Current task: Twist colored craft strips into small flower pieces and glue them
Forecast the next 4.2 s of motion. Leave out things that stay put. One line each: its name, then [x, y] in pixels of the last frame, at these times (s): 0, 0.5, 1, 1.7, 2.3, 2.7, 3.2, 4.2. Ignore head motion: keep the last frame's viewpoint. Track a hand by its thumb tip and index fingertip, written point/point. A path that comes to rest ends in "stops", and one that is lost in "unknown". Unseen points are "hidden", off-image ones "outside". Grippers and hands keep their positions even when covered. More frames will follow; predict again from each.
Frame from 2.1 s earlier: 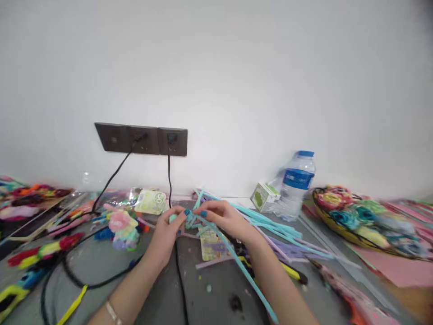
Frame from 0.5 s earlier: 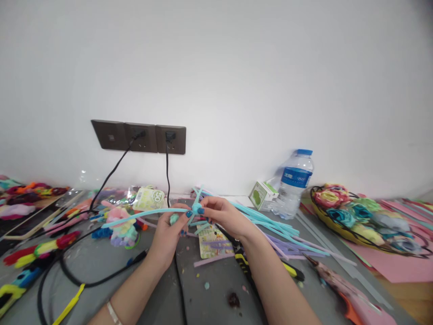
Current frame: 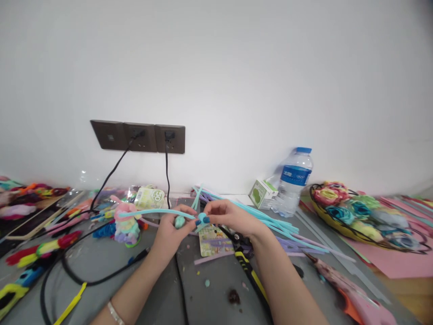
light blue pipe cleaner with coiled end: [200, 218] [203, 221] [200, 218] [201, 224] [211, 199] [201, 212] [194, 216] [198, 224]
small mint green pipe cleaner flower: [179, 221] [180, 226] [177, 221] [183, 223] [190, 216] [191, 217] hidden hidden
left hand: [197, 219]/[195, 217] [199, 222]/[195, 218] [194, 216]/[190, 220] [199, 224]/[200, 221] [195, 224]/[197, 204] [195, 222]/[201, 215] [193, 225]/[202, 203] [203, 224]/[203, 236]
right hand: [203, 219]/[205, 222] [205, 222]/[207, 223] [201, 222]/[207, 223] [202, 223]/[205, 226] [214, 199]/[216, 201] [204, 214]/[204, 214] [196, 218]/[200, 223] [200, 204]/[199, 209]

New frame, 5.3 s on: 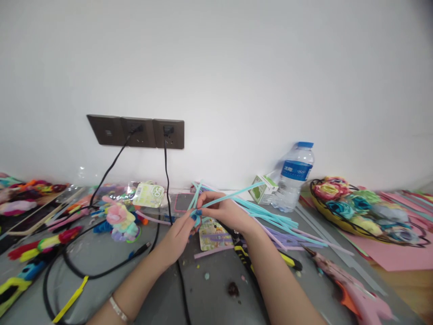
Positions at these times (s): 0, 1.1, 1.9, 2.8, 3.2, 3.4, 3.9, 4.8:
light blue pipe cleaner with coiled end: [197, 214] [193, 207] [191, 202] [190, 205] [191, 206] [191, 206] [198, 201] [191, 211]
small mint green pipe cleaner flower: hidden [178, 211] [174, 210] [173, 211] [175, 212] [176, 213] [185, 210] [190, 217]
left hand: [197, 215]/[200, 224] [193, 206]/[191, 210] [192, 204]/[185, 212] [189, 204]/[183, 215] [191, 205]/[183, 218] [191, 205]/[183, 219] [191, 215]/[193, 206] [186, 211]/[196, 196]
right hand: [194, 211]/[199, 210] [197, 205]/[196, 201] [201, 197]/[201, 197] [194, 204]/[194, 203] [193, 208]/[195, 208] [192, 208]/[195, 209] [197, 205]/[201, 206] [191, 212]/[196, 216]

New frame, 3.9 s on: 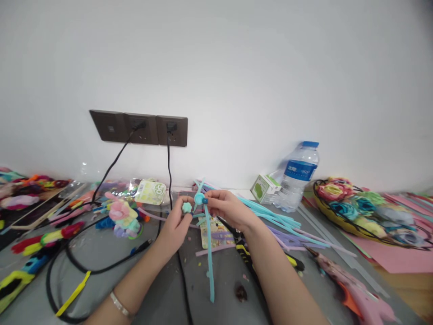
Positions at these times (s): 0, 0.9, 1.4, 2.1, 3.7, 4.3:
light blue pipe cleaner with coiled end: [200, 199] [193, 209] [203, 200] [199, 208] [184, 198] [189, 200]
small mint green pipe cleaner flower: [187, 208] [192, 215] [194, 219] [190, 226] stops
pink hot glue gun: [354, 289] [354, 289] [354, 289] [354, 289] [368, 305] [297, 283]
left hand: [193, 212]/[195, 204] [188, 209]/[198, 194] [195, 225]/[204, 216] [197, 207]/[196, 207] [182, 203]/[181, 202] [187, 203]/[185, 204]
right hand: [200, 203]/[203, 204] [193, 210]/[198, 214] [203, 204]/[207, 205] [199, 204]/[201, 208] [346, 300]/outside [289, 303]/[286, 293]

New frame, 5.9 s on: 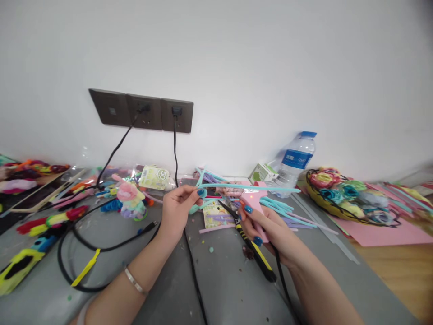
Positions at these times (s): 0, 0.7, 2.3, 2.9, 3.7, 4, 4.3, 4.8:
pink hot glue gun: [250, 200] [256, 201] [354, 274] stops
left hand: [203, 190]/[200, 192] [201, 189]/[200, 192] [206, 193]/[194, 190] [203, 192]/[193, 191] [203, 192]/[191, 192] stops

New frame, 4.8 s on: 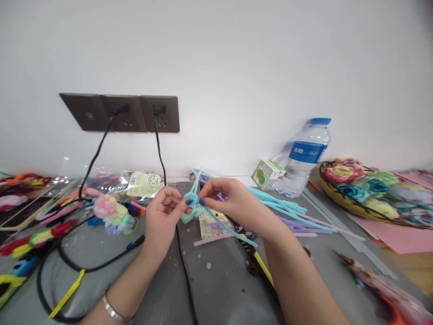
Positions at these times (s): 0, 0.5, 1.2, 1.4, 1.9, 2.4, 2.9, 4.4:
left hand: [189, 197]/[178, 199] [190, 197]/[179, 199] [189, 198]/[179, 199] [190, 197]/[179, 200] [189, 198]/[179, 199] [189, 198]/[181, 200] [190, 197]/[188, 197] [195, 199]/[190, 204]
right hand: [205, 201]/[200, 203] [202, 203]/[201, 207] [199, 207]/[198, 211] [199, 207]/[198, 211] [194, 206]/[196, 207] [190, 205]/[196, 206] [194, 199]/[197, 202] [196, 199]/[200, 201]

